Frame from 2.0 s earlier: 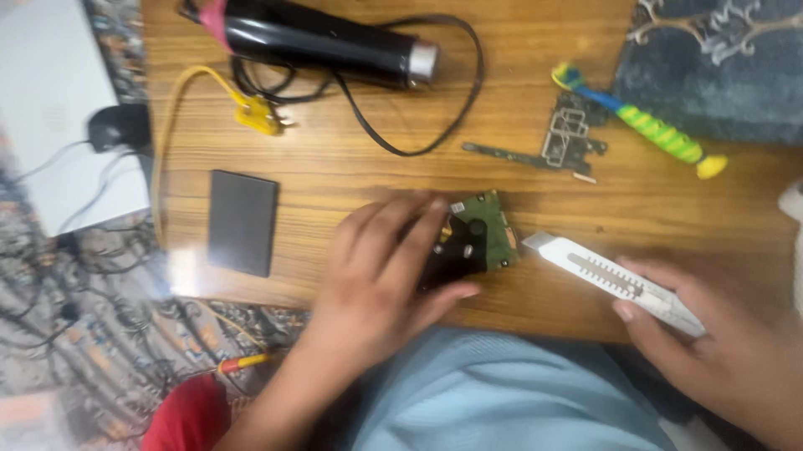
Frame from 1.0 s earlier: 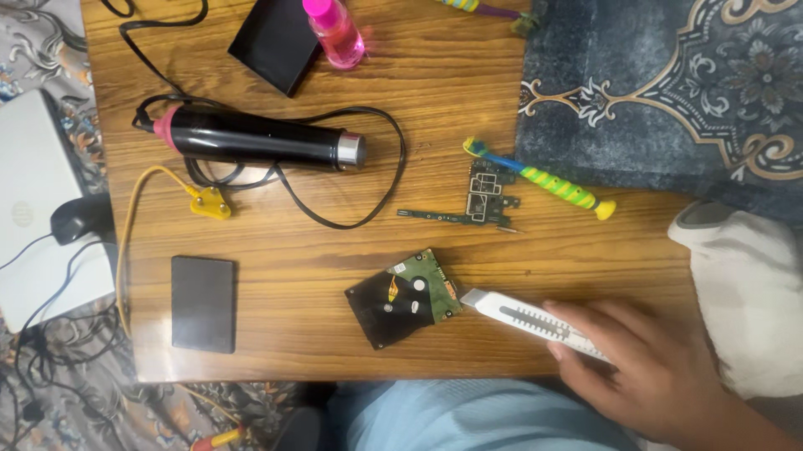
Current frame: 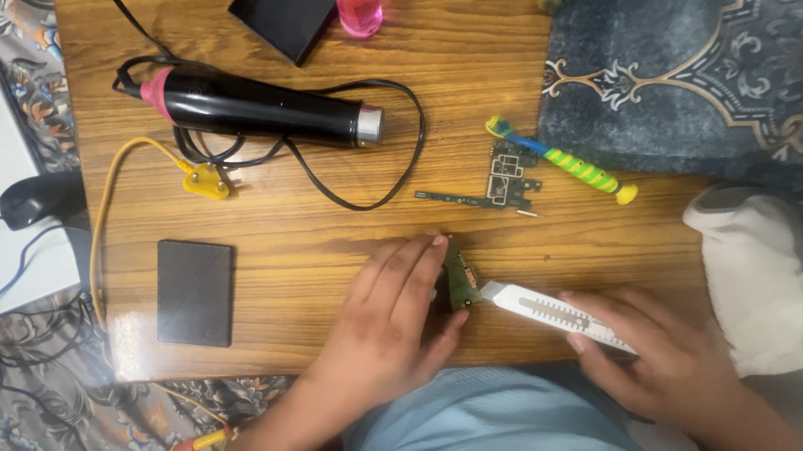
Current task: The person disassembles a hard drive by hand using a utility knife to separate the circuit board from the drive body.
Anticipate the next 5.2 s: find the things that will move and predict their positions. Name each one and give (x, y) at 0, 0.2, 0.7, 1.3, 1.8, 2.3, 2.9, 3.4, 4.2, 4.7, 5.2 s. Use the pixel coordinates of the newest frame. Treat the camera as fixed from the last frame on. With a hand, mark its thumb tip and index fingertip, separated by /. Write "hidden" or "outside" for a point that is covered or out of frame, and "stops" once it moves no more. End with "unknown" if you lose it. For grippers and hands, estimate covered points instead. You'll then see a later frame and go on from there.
white utility knife: (560, 316) (560, 312) (563, 280) (540, 266) stops
left hand: (458, 316)/(436, 239) (455, 310)/(433, 239) (454, 315)/(423, 244) (460, 320)/(410, 242) (456, 319)/(418, 245) (457, 317)/(418, 243) stops
right hand: (572, 339)/(568, 290) (573, 336)/(572, 291) (583, 309)/(583, 265) (557, 251)/(555, 224) (534, 236)/(546, 219) (543, 264)/(548, 245) (466, 270)/(469, 247) (459, 272)/(484, 262) (463, 265)/(480, 257) stops

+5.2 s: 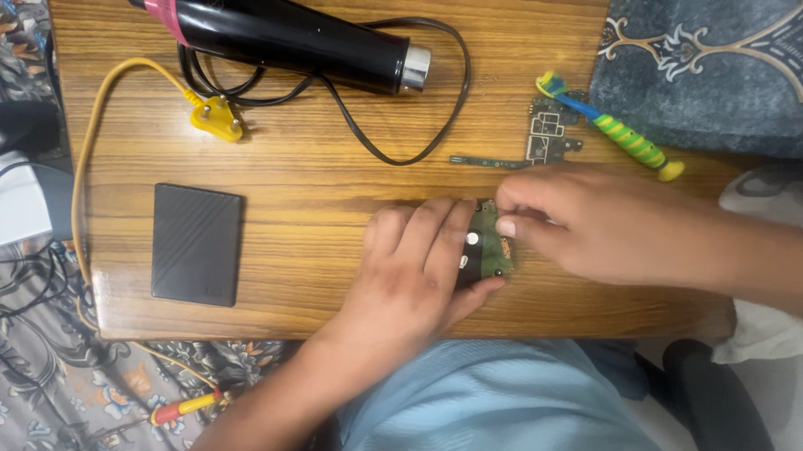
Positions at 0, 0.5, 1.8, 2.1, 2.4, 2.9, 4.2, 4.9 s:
left hand: (494, 284)/(467, 201) (495, 293)/(466, 208) (491, 290)/(463, 207) (491, 292)/(462, 206) (490, 292)/(460, 206) (491, 291)/(458, 206) (488, 226)/(487, 203) (509, 286)/(455, 196)
right hand: (495, 230)/(509, 221) (539, 209)/(506, 186) (522, 223)/(499, 201) (521, 222)/(496, 202) (529, 226)/(497, 205) (501, 226)/(484, 198) (502, 227)/(488, 184) (498, 222)/(516, 207)

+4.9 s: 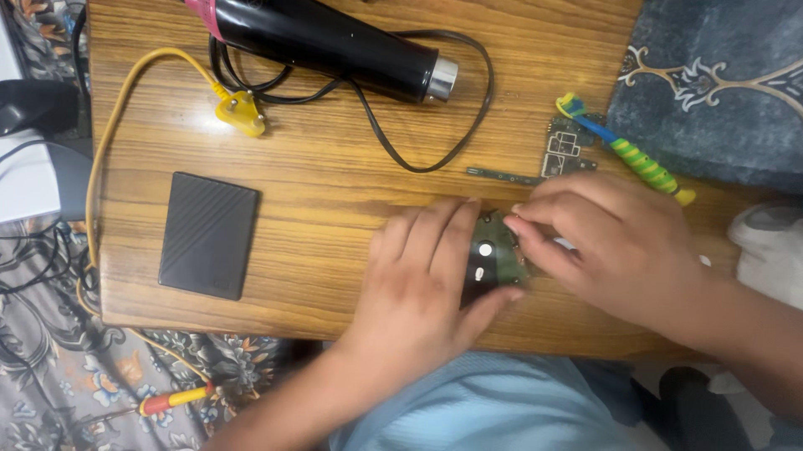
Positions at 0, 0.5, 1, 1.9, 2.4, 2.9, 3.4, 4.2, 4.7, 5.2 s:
black hard drive body: (477, 266) (474, 267) (473, 269) (473, 267) (475, 267) (476, 268) (474, 269) (466, 289) (466, 289) (465, 270)
left hand: (516, 294)/(473, 200) (498, 301)/(466, 207) (492, 305)/(463, 214) (489, 301)/(461, 213) (490, 300)/(463, 213) (490, 301)/(464, 215) (491, 302)/(464, 213) (477, 226)/(481, 203) (477, 228)/(482, 202) (498, 306)/(450, 208)
right hand: (509, 230)/(528, 217) (513, 228)/(524, 210) (510, 228)/(523, 211) (506, 230)/(521, 210) (509, 240)/(520, 215) (530, 251)/(515, 216) (524, 248)/(510, 216) (537, 242)/(489, 210) (489, 229)/(514, 213) (494, 233)/(513, 220)

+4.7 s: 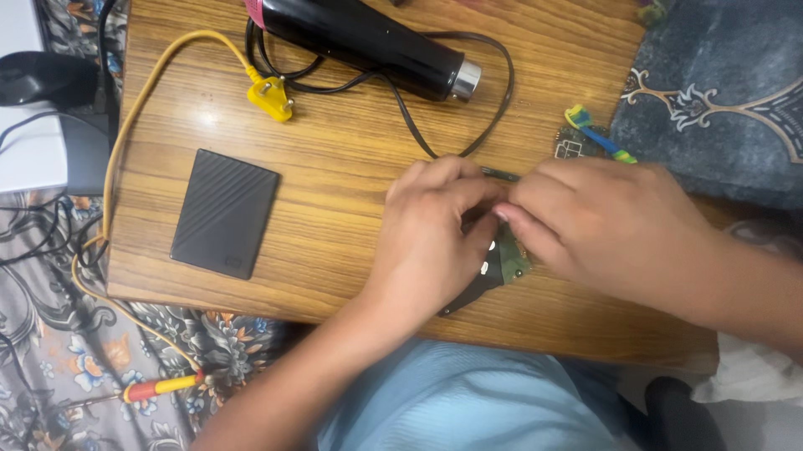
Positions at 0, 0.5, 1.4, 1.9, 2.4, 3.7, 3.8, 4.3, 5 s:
black hard drive body: (479, 276) (479, 258) (479, 260) (480, 261) (480, 262) (233, 296) (219, 307) (451, 248) (485, 272)
green hard drive circuit board: (512, 252) (508, 243) (506, 246) (507, 246) (507, 248) (252, 256) (236, 268) (478, 227) (510, 254)
left hand: (492, 220)/(500, 195) (510, 293)/(475, 194) (497, 297)/(471, 189) (497, 298)/(473, 190) (495, 298)/(473, 193) (292, 306)/(144, 287) (277, 307)/(130, 294) (476, 263)/(441, 180) (507, 294)/(502, 209)
right hand: (506, 219)/(530, 206) (510, 224)/(529, 212) (508, 227)/(529, 214) (512, 231)/(530, 218) (519, 236)/(527, 218) (706, 157)/(699, 143) (719, 162)/(712, 148) (670, 334)/(663, 307) (552, 294)/(522, 276)

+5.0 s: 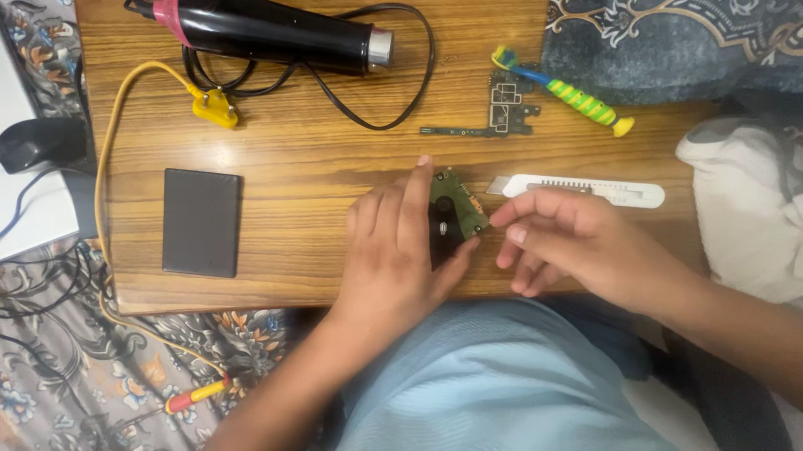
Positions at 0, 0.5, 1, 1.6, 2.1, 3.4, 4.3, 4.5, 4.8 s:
white utility knife: (577, 189) (577, 189) (577, 189) (566, 257) (561, 256) stops
right hand: (518, 234)/(494, 226) (514, 234)/(490, 230) (556, 219)/(559, 166) (555, 274)/(564, 233) (552, 271)/(559, 233) (546, 266)/(550, 230) stops

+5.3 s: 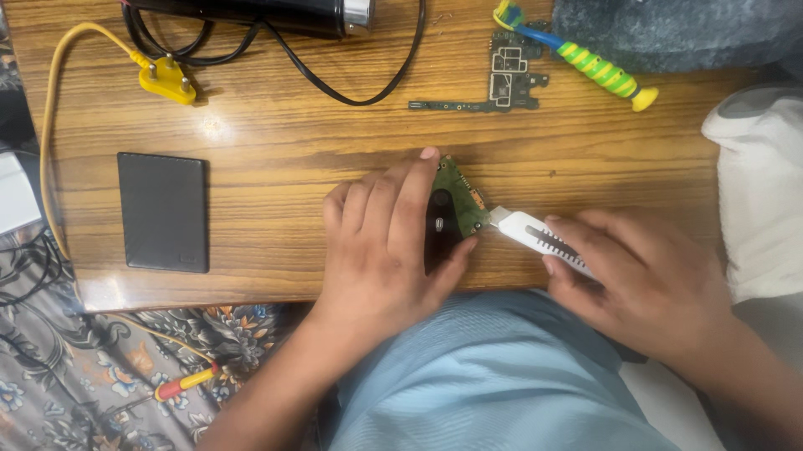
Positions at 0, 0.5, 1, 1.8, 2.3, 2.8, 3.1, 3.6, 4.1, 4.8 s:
white utility knife: (563, 249) (548, 281) (533, 284) (509, 301) (503, 300) (503, 301) (564, 307) (637, 161) (623, 179) (623, 179)
black hard drive body: (438, 223) (440, 224) (436, 226) (434, 233) (435, 233) (435, 234) (431, 235) (432, 233) (425, 234) (425, 231)
green hard drive circuit board: (463, 195) (466, 197) (463, 199) (459, 203) (465, 199) (476, 196) (467, 204) (469, 200) (472, 201) (600, 42)
left hand: (467, 243)/(423, 150) (460, 245)/(431, 151) (458, 246)/(426, 152) (457, 251)/(424, 156) (457, 253)/(424, 153) (459, 256)/(425, 155) (454, 258)/(419, 157) (454, 260)/(402, 163) (451, 258)/(397, 165) (445, 242)/(408, 170)
right hand: (546, 264)/(554, 223) (543, 294)/(553, 253) (525, 295)/(536, 250) (505, 305)/(518, 266) (497, 309)/(515, 268) (502, 311)/(516, 271) (558, 313)/(574, 265) (638, 169)/(661, 141) (481, 265)/(497, 186) (625, 97)/(652, 38)

